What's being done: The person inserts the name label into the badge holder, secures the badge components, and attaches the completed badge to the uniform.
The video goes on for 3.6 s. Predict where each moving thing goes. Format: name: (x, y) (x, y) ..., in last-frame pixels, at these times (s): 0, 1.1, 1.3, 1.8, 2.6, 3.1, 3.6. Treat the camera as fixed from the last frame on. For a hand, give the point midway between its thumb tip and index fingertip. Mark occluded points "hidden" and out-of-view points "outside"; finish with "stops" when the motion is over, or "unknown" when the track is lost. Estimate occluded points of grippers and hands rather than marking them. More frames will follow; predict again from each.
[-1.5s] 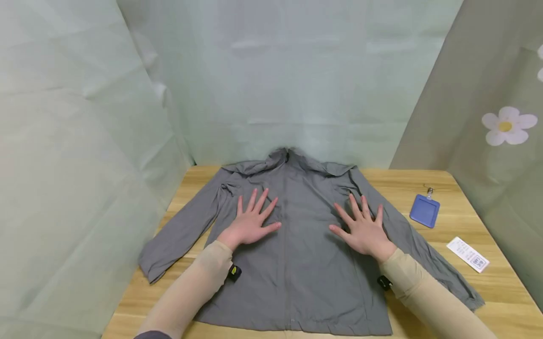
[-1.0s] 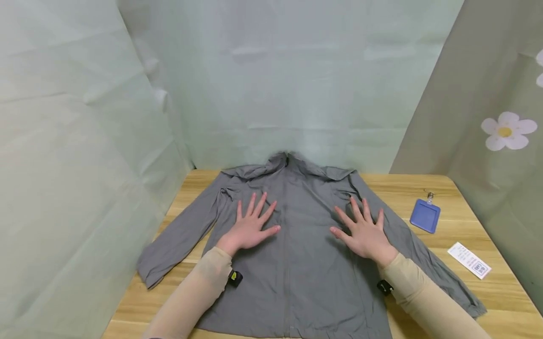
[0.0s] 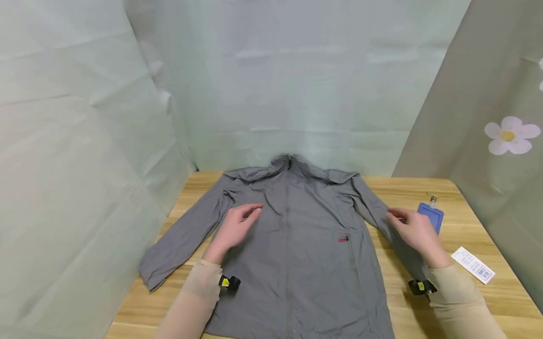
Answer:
right hand: (379, 212) (424, 216) (425, 217) stops

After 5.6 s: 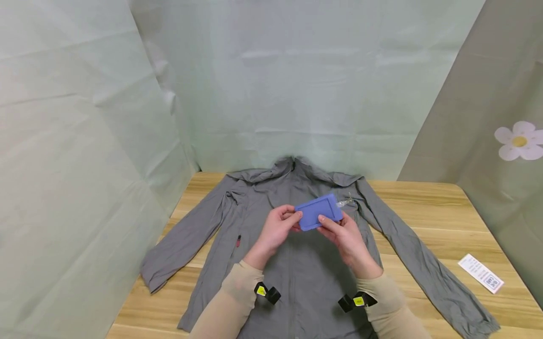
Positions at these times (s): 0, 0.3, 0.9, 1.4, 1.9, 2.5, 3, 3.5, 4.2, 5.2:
blue badge holder: (318, 212) (308, 209) (300, 207) (299, 210) (299, 211) (298, 212) (300, 213) (306, 215) (307, 221) (309, 222)
metal clip with clear strap: (344, 202) (338, 207) (330, 210) (330, 215) (328, 218) (326, 217) (328, 218) (329, 215) (325, 216) (324, 221)
left hand: (292, 214) (284, 208) (275, 203) (276, 204) (275, 203) (275, 204) (277, 204) (277, 204) (300, 212) (308, 221)
right hand: (315, 214) (318, 212) (326, 208) (322, 216) (321, 219) (321, 219) (323, 217) (324, 215) (322, 217) (322, 219)

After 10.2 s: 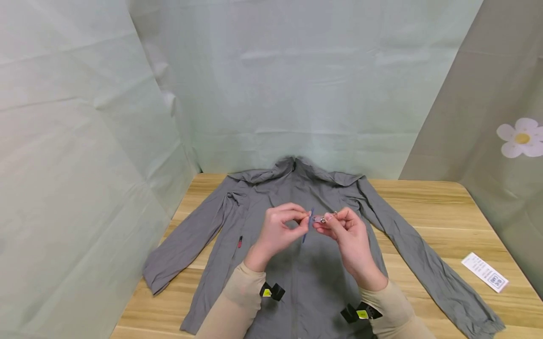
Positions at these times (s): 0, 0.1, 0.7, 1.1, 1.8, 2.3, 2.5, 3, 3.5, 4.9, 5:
metal clip with clear strap: (322, 220) (322, 220) (327, 215) (327, 215) (330, 212) (335, 211) stops
left hand: (300, 220) (300, 219) (297, 210) (298, 208) (300, 215) (289, 216) (287, 214) stops
right hand: (320, 219) (320, 218) (327, 213) (326, 213) (330, 211) stops

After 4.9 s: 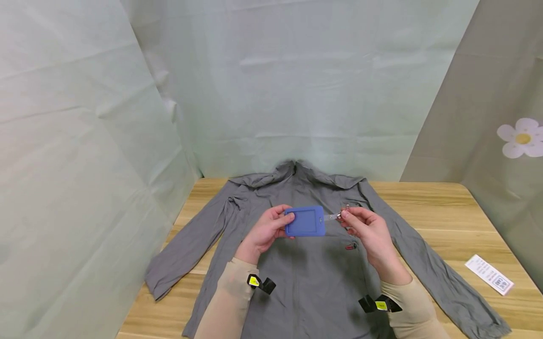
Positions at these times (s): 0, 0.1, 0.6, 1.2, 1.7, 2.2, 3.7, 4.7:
blue badge holder: (304, 221) (304, 221) (299, 217) (293, 226) stops
left hand: (286, 216) (286, 216) (280, 213) (275, 221) stops

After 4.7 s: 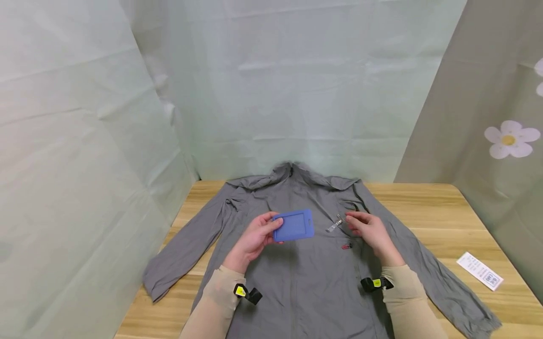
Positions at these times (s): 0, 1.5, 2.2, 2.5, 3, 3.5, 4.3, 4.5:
blue badge holder: (293, 225) (304, 224) (306, 225) (306, 223) (309, 220) (306, 222) stops
left hand: (274, 221) (282, 228) (283, 231) (284, 224) (273, 212) (280, 218) (280, 223) (281, 224)
right hand: (338, 215) (314, 224) (314, 227) (316, 226) (320, 223) (317, 225) stops

